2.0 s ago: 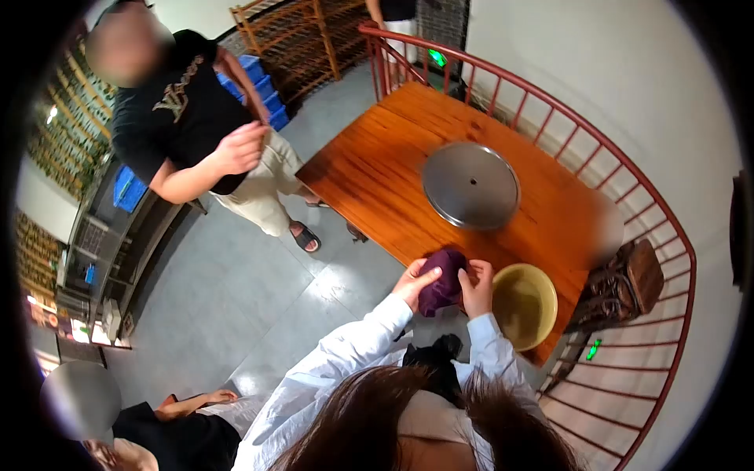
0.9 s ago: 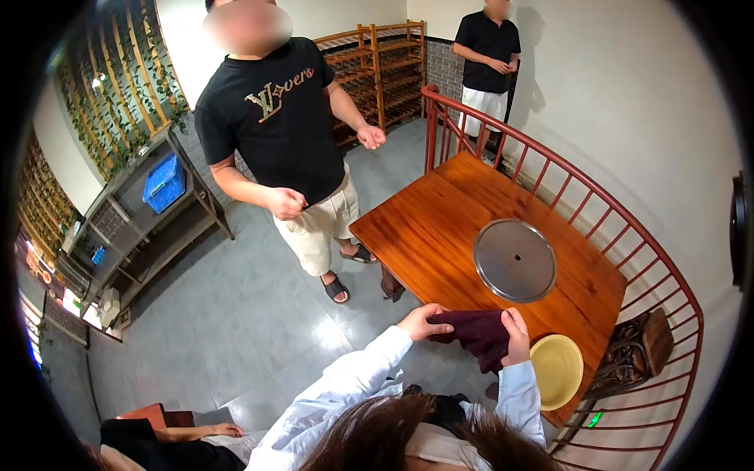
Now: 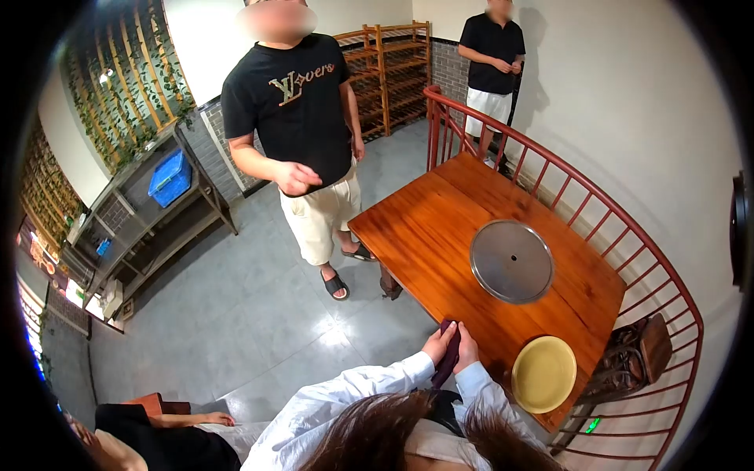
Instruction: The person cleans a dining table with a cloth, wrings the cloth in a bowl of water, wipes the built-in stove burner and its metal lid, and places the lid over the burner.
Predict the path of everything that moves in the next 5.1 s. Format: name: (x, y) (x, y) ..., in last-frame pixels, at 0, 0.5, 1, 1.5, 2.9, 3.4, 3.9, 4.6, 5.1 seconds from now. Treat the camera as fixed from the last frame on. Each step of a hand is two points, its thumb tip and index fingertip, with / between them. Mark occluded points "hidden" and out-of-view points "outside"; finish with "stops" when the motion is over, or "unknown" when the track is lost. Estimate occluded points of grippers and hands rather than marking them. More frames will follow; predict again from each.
purple cloth: (448, 352) (475, 351) (491, 347) (488, 343) (490, 342) (490, 341) (493, 343) (490, 359) (495, 354)
left hand: (453, 323)/(459, 330) (485, 327)/(485, 325) unknown
right hand: (462, 323)/(450, 322) (492, 334)/(493, 330) (513, 331)/(513, 326) (508, 325)/(509, 322) (508, 323)/(507, 319) (509, 322)/(507, 320) (512, 329)/(510, 327) (506, 340)/(506, 339) (508, 338)/(508, 340)

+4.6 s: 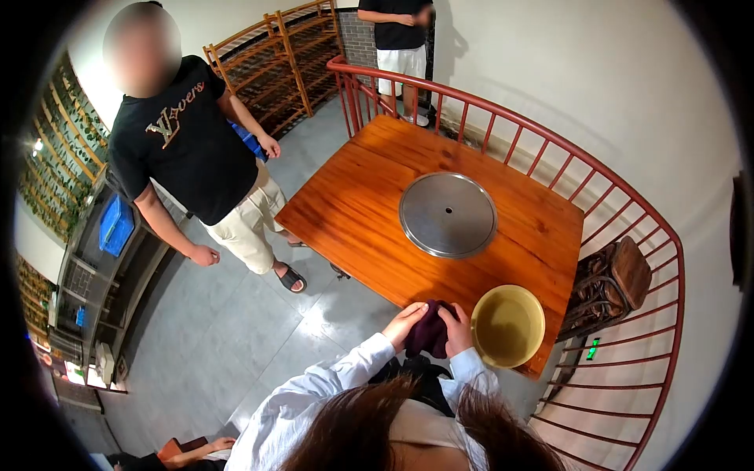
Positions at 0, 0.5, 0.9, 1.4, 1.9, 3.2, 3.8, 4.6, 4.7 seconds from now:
purple cloth: (429, 330) (432, 324) (437, 315) (441, 316) (430, 304) (433, 310) (413, 310) (408, 314) (416, 319)
left hand: (424, 306)/(432, 305) (428, 309)/(424, 306) (419, 313)/(421, 301) (406, 317)/(405, 313) (384, 284)/(388, 284) (427, 308)/(427, 302) (410, 312)/(407, 303) (387, 297)/(390, 292) (391, 298)/(394, 292)
right hand: (441, 308)/(442, 306) (442, 305)/(444, 307) (464, 294)/(464, 297) (472, 292)/(473, 292) (482, 300)/(483, 293) (440, 303)/(445, 301) (432, 308)/(434, 300) (427, 301)/(429, 301) (430, 295)/(428, 297)

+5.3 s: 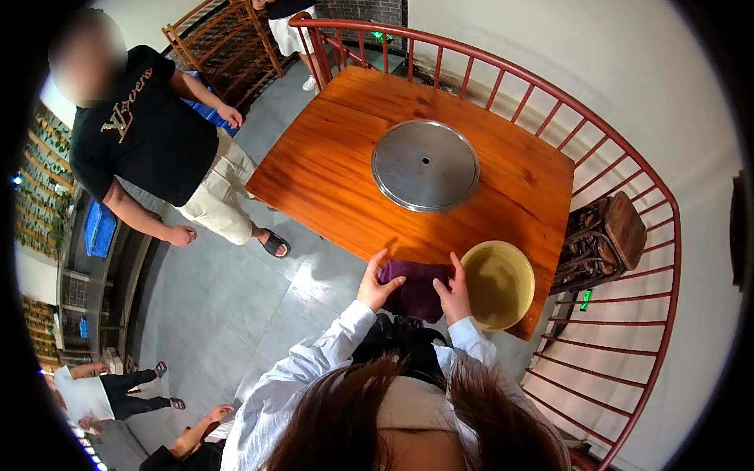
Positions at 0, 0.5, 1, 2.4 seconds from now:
purple cloth: (415, 290) (421, 291) (398, 288) (364, 289)
left hand: (402, 278)/(387, 252) (413, 292)/(412, 276) (388, 287)/(380, 278) (364, 285)/(359, 282)
right hand: (438, 280)/(452, 255) (438, 275)/(442, 258) (414, 270)/(413, 261) unknown

